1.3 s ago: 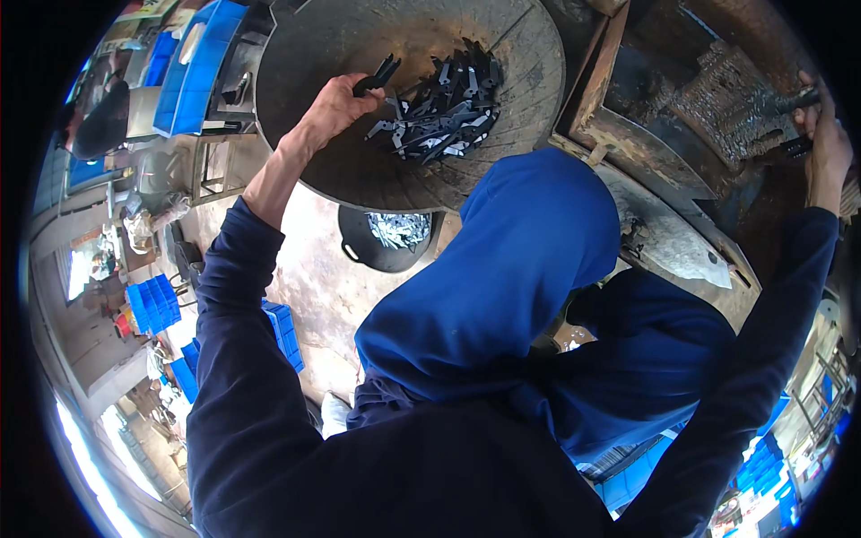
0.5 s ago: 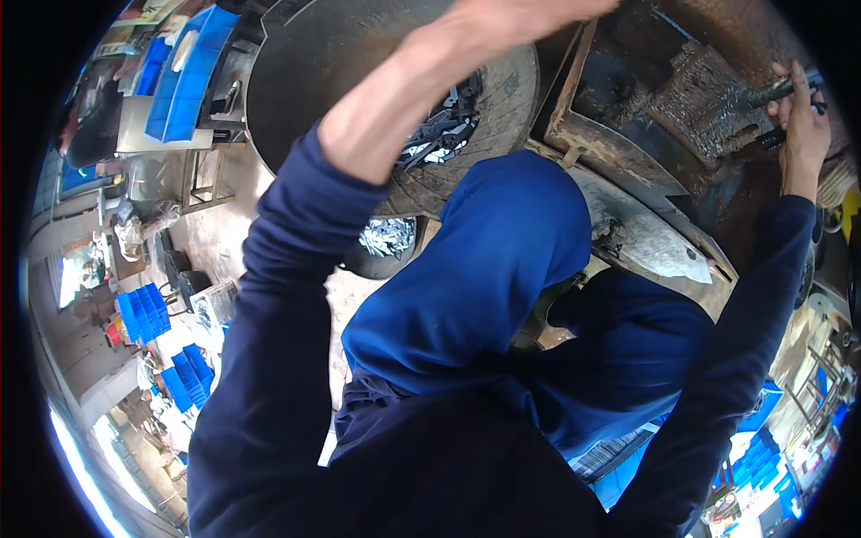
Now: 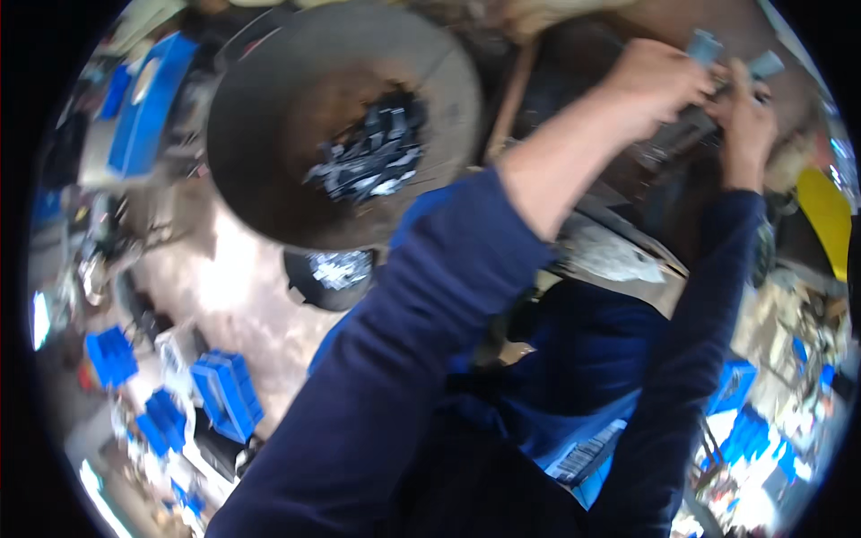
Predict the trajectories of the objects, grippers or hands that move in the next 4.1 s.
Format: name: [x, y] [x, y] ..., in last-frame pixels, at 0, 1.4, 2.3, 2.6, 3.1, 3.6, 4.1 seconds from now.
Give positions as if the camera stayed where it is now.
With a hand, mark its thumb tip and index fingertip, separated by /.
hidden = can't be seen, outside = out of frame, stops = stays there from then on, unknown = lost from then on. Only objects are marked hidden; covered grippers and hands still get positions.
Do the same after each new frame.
steel clamp lever handle: [737, 81] [627, 286] stops
stack of dark plier halves: [756, 97] [688, 263] [714, 234] [711, 260] [714, 283] [721, 286] [709, 250]
small bunch of black plier halves: [700, 54] [626, 107] [698, 110] [624, 76] [634, 98] [645, 110] [612, 89]
steel plier half: [614, 39] [614, 39] [682, 145] [684, 179] [688, 212] [688, 215] [666, 157]
left hand: [707, 79]/[710, 90] [608, 120]/[602, 121] [700, 134]/[688, 139] [618, 89]/[609, 93] [631, 108]/[621, 108] [646, 124]/[635, 119] [614, 90]/[613, 95]
right hand: [713, 71]/[725, 72] [665, 240]/[661, 221] [737, 185]/[730, 181] [744, 215]/[733, 209] [754, 242]/[739, 230] [749, 250]/[730, 242] [746, 223]/[738, 220]

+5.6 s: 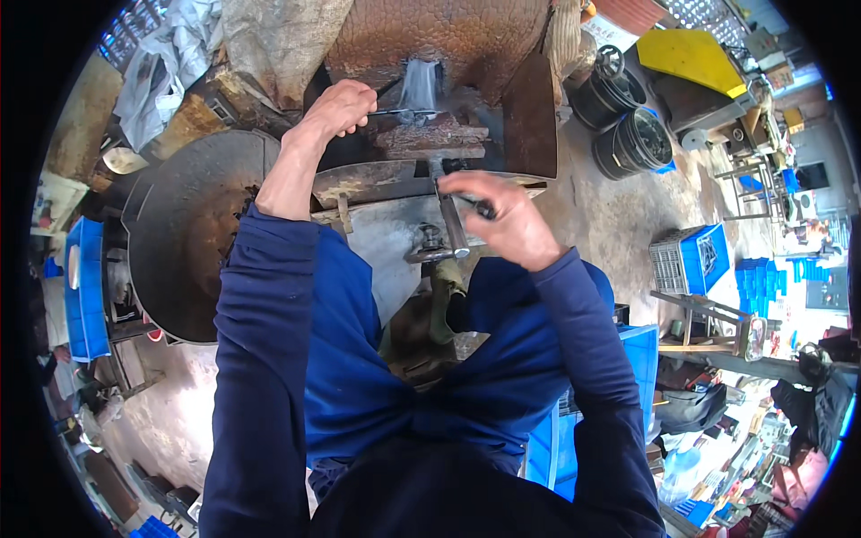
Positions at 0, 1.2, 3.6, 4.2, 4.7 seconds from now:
steel clamp lever handle: [451, 218] [451, 16] hidden hidden hidden
stack of dark plier halves: [484, 210] [480, 36] hidden hidden hidden
small bunch of black plier halves: [390, 112] [405, 25] hidden hidden hidden
few black plier halves: hidden hidden hidden [220, 249] [253, 129]
left hand: [373, 98]/[368, 114] [396, 49]/[394, 53] [234, 257]/[242, 237] [213, 259]/[213, 247] [245, 147]/[259, 139]
right hand: [461, 208]/[454, 184] outside/[449, 2] unknown

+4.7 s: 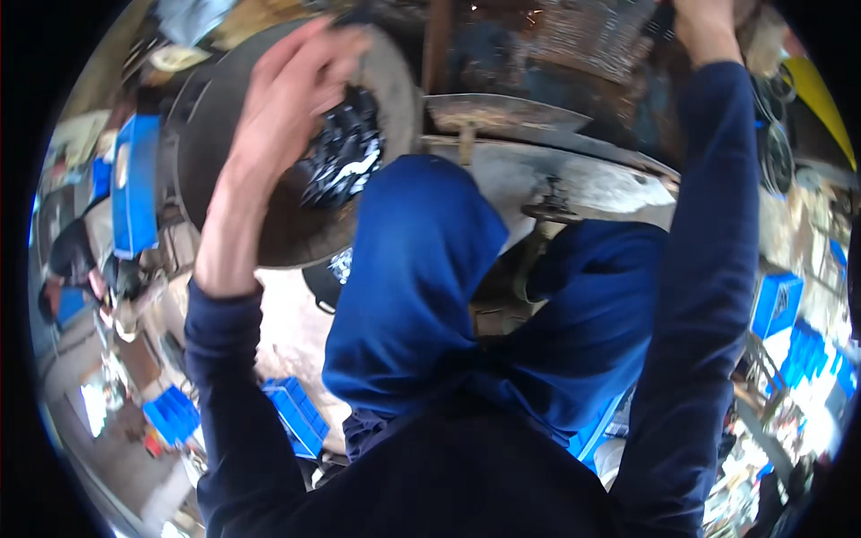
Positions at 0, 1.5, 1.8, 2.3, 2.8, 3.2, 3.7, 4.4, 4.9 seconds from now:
steel clamp lever handle: hidden outside outside hidden hidden outside outside [613, 221] [610, 215]
stack of dark plier halves: hidden outside outside outside outside outside [717, 28] [643, 198] [673, 114]
few black plier halves: [347, 22] outside outside outside outside outside outside [570, 31] outside
steel plier half: hidden outside outside outside outside outside hidden hidden [630, 11]
left hand: [334, 45]/[357, 35] outside outside outside outside outside outside [558, 35]/[537, 38] [608, 10]/[599, 23]
right hand: outside outside outside outside outside outside outside [620, 196]/[619, 166] [704, 48]/[692, 40]

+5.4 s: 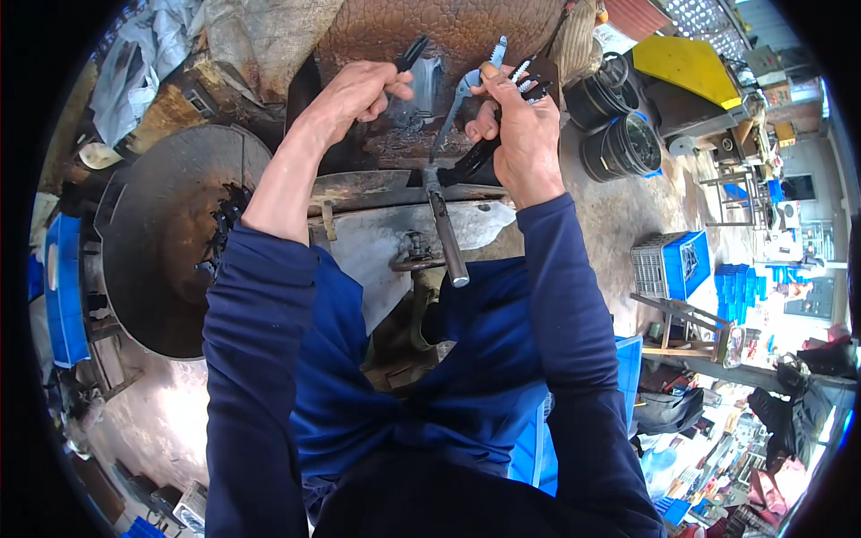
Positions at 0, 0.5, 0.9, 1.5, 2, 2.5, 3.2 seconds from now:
stack of dark plier halves: [492, 139] [507, 147] [504, 149] [496, 116] [526, 117] [494, 119] [579, 243]
few black plier halves: [409, 56] [413, 102] [402, 111] [458, 41] [435, 18] [475, 28] [568, 126]
steel plier half: [465, 89] [490, 102] [503, 102] hidden hidden hidden hidden
left hand: [403, 74]/[410, 83] [393, 109]/[394, 105] [386, 121]/[391, 117] [458, 62]/[476, 68] [452, 50]/[469, 59] [504, 76]/[501, 68] [597, 171]/[607, 132]
right hand: [495, 71]/[488, 74] [525, 84]/[509, 90] [537, 86]/[516, 92] [543, 67]/[536, 73] [530, 82]/[525, 81] [474, 134]/[466, 131] [588, 271]/[563, 276]

